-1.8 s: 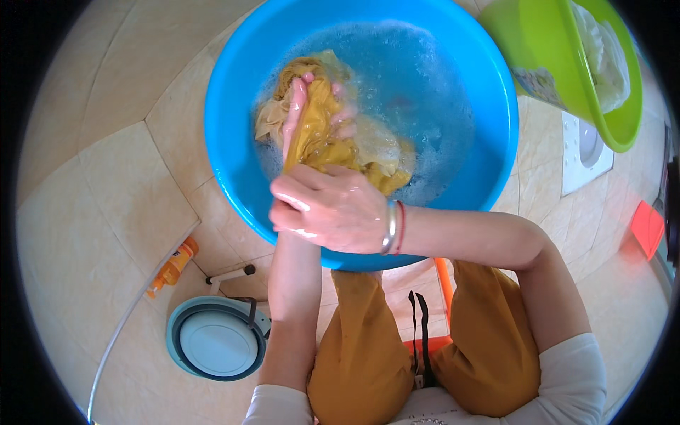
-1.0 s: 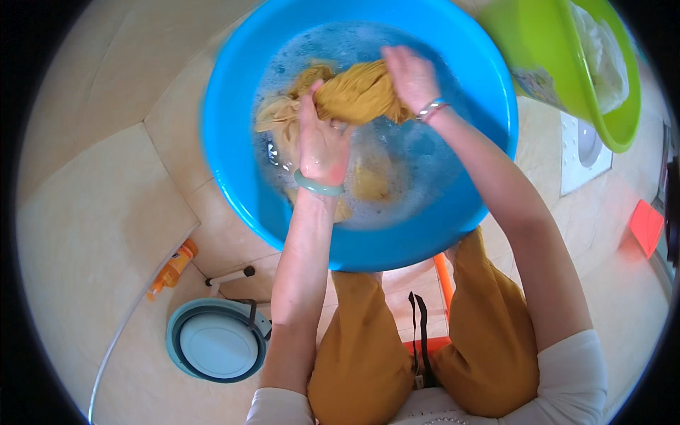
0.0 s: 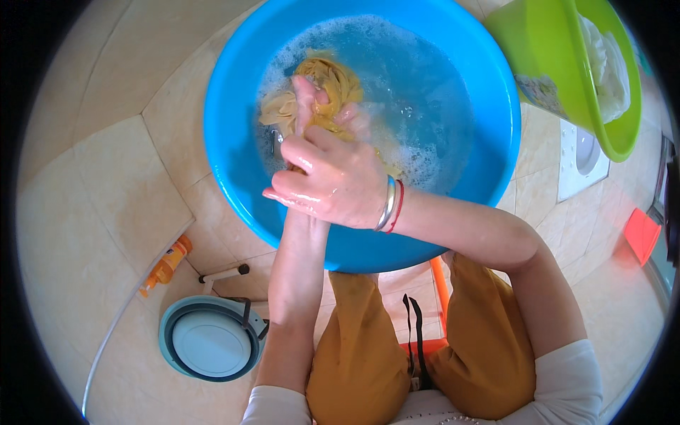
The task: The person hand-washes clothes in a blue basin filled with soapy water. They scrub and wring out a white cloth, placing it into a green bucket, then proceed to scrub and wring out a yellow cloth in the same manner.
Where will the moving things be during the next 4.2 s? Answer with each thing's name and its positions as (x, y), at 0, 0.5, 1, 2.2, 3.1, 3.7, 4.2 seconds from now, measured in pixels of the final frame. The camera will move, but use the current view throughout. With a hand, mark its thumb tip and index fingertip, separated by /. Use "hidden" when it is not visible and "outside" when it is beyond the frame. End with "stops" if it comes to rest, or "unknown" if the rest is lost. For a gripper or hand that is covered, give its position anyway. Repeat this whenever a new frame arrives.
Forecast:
yellow and cream cloth: (324, 104) (319, 113) (321, 111) (326, 110) (350, 150) (357, 113) (346, 104)
left hand: (295, 84)/(335, 93) (333, 101)/(349, 99) (343, 88)/(354, 82) (407, 106)/(384, 87) (338, 112)/(333, 70) (393, 183)/(336, 26) (411, 129)/(387, 77)
right hand: (288, 192)/(300, 187) (379, 84)/(385, 85) (387, 82)/(387, 75) (420, 66)/(425, 66) (364, 107)/(351, 60) (399, 108)/(376, 56) (380, 101)/(371, 22)

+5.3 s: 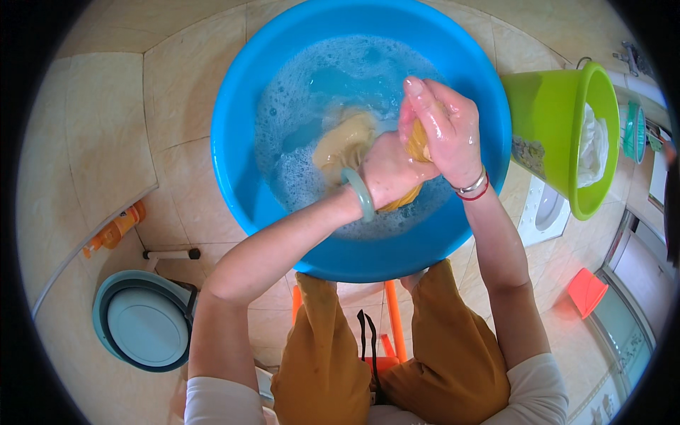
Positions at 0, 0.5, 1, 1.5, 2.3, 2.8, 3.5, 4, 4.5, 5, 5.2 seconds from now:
yellow and cream cloth: (372, 147) (354, 146) (368, 167) (422, 219) (386, 203) (349, 198) (356, 214) (345, 231) (346, 215) (311, 188) (360, 133)
left hand: (439, 166)/(431, 152) (432, 157)/(418, 138) (347, 132)/(398, 137) (399, 165)/(437, 157) (367, 168)/(377, 146) (393, 128)/(411, 127) (396, 152)/(409, 151) (370, 173)/(388, 169) (372, 160)/(387, 155) (354, 166)/(369, 152) (338, 161)/(349, 141)
right hand: (408, 85)/(403, 115) (421, 80)/(412, 111) (421, 247)/(426, 244) (447, 128)/(389, 117) (409, 116)/(405, 112) (393, 184)/(402, 166) (403, 194)/(399, 118) (387, 154)/(397, 160) (379, 142)/(382, 148) (366, 242)/(368, 197) (422, 183)/(425, 161)

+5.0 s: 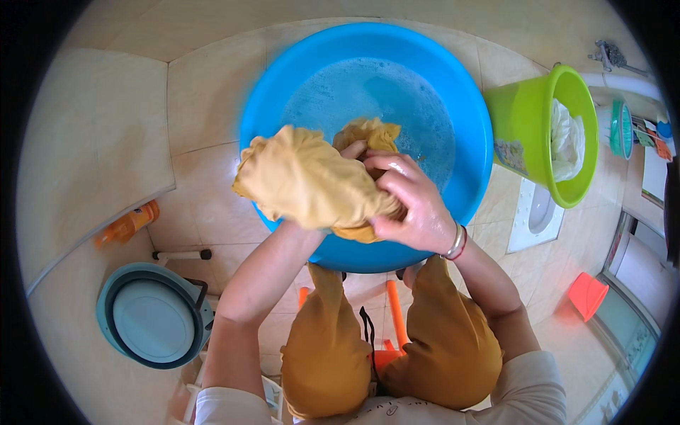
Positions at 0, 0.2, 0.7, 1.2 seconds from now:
yellow and cream cloth: (324, 181) (364, 134) (432, 104) (521, 129)
left hand: (358, 166)/(371, 156) (348, 156)/(354, 145) (342, 97)/(348, 65) (495, 122)/(482, 99)
right hand: (370, 219)/(371, 182) (412, 167)/(414, 152) (523, 151)/(500, 118) (574, 180)/(558, 135)

